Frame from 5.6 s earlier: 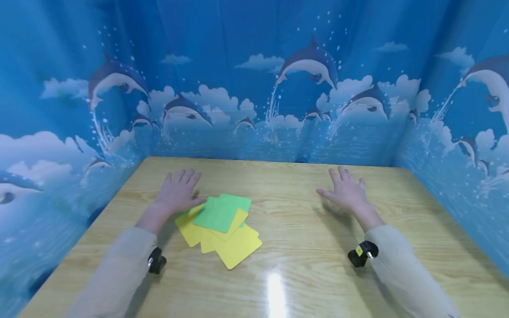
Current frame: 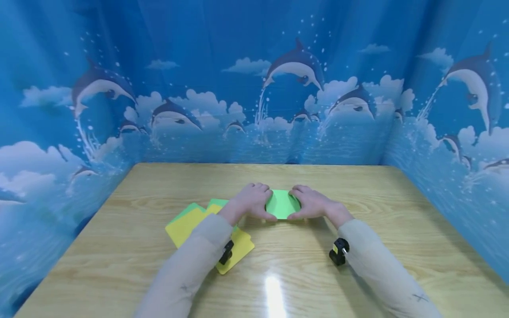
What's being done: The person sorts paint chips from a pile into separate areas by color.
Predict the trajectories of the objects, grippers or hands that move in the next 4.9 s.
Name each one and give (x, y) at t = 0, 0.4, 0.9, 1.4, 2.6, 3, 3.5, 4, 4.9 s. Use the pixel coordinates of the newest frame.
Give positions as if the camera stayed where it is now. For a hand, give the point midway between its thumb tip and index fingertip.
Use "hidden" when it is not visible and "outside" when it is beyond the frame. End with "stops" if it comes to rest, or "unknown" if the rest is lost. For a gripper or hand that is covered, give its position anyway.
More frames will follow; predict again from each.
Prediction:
yellow paint chip: (213, 213) (213, 213) (213, 213) (213, 213) (213, 213) (213, 213) (212, 226) stops
left hand: (273, 207) (278, 210) (280, 208) (276, 202) (224, 211) (214, 217) (213, 220) stops
right hand: (287, 204) (290, 208) (290, 207) (288, 201) (253, 199) (232, 216) (219, 231) (221, 232) (225, 226)

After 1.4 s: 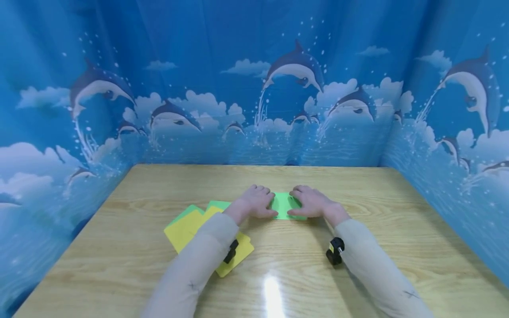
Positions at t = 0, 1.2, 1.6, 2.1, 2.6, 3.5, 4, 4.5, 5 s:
yellow paint chip: (212, 215) (212, 215) (212, 215) (213, 229) stops
left hand: (276, 204) (223, 213) (214, 219) (212, 222) stops
right hand: (288, 202) (253, 201) (232, 218) (218, 233) (221, 234) (224, 228) (226, 226) stops

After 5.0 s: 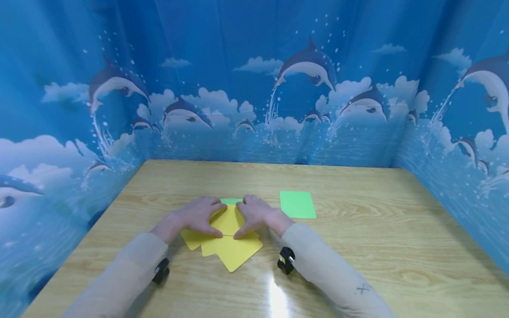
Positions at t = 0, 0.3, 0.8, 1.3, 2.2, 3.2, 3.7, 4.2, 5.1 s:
yellow paint chip: (228, 220) (227, 220) (228, 219) (228, 219) (229, 220) (235, 217) (258, 219) (283, 228) (304, 239)
left hand: (224, 221) (224, 220) (224, 220) (226, 219) (227, 222) (231, 219) (250, 222) (274, 234) (294, 243)
right hand: (235, 220) (235, 221) (235, 221) (235, 221) (238, 222) (243, 218) (264, 220) (288, 231) (308, 241)

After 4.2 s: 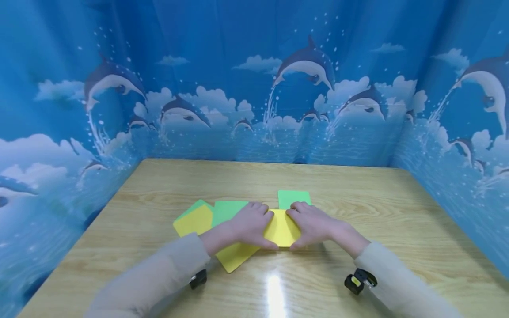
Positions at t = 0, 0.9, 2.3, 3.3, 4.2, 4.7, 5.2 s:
yellow paint chip: (282, 228) (306, 241) (310, 233) stops
left hand: (272, 233) (292, 243) (251, 216) (226, 216) stops
right hand: (287, 230) (307, 241) (276, 205) (239, 215) stops

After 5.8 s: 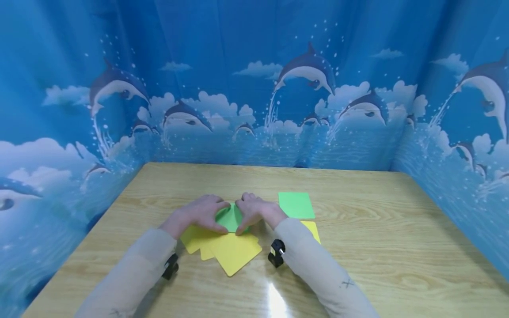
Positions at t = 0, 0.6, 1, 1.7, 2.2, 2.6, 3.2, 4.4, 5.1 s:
green paint chip: (231, 217) (231, 219) (234, 217) (255, 211) (274, 207) (286, 203) (296, 202) (297, 204) (296, 206)
left hand: (228, 219) (228, 219) (230, 218) (246, 213) (264, 210) (277, 205) (288, 205) (290, 206) (275, 197)
right hand: (235, 219) (233, 220) (237, 219) (262, 212) (281, 210) (292, 205) (301, 203) (301, 204) (297, 201)

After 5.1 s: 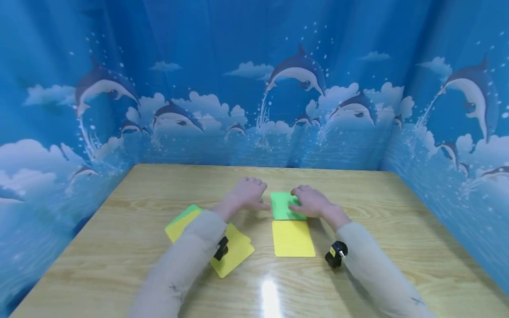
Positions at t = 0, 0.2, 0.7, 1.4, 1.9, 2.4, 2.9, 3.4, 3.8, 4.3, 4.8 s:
yellow paint chip: (232, 253) (232, 253) (232, 253) (232, 253) (229, 251) (230, 250) (232, 247) (232, 243) stops
yellow paint chip: (183, 226) (183, 226) (183, 226) (183, 226) (185, 229) (191, 225) (196, 220) stops
left hand: (267, 198) (257, 198) (234, 209) (225, 241) (226, 251) stops
right hand: (289, 201) (284, 201) (263, 213) (236, 237) (230, 246) (233, 245) stops

